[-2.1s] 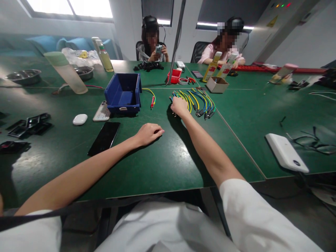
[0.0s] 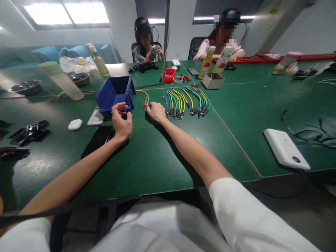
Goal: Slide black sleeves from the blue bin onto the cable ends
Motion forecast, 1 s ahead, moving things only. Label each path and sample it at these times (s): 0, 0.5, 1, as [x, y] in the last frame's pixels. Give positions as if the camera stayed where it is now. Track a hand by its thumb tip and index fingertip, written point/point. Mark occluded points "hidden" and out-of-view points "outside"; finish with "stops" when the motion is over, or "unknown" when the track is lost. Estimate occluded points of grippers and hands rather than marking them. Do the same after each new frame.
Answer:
left hand: [129, 113]/[124, 104] [125, 104]/[126, 100] [126, 106]/[126, 106]

